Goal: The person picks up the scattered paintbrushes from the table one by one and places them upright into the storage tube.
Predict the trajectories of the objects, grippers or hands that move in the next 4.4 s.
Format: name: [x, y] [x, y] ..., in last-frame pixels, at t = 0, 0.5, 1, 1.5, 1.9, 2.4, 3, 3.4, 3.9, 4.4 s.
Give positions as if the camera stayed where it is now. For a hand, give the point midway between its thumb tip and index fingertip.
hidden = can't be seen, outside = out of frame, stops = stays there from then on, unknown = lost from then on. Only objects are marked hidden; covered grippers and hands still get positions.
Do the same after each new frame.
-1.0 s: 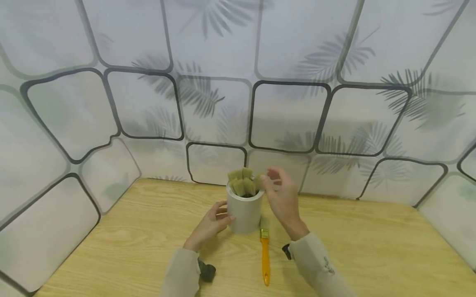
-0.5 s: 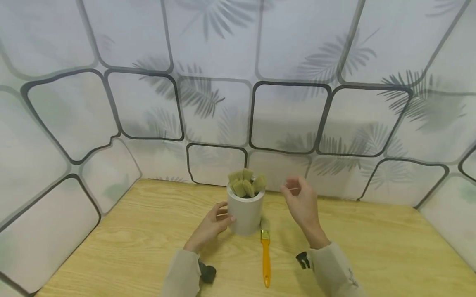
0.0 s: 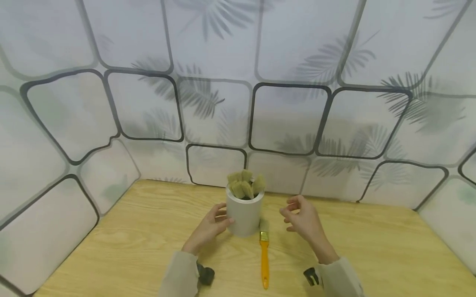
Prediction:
orange-handled paintbrush: [265, 254] [265, 254] [265, 254] [265, 255] [265, 256] [269, 256] [273, 252] [278, 231] [289, 211] [297, 198]
right hand: [282, 207] [277, 224] [272, 235] [268, 239] [267, 245] [269, 246] [271, 238] [282, 219] [299, 203] [308, 193]

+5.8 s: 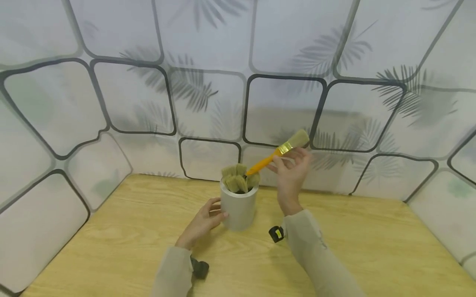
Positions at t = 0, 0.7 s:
orange-handled paintbrush: [274, 156] [252, 172]
right hand: [282, 150] [263, 154]

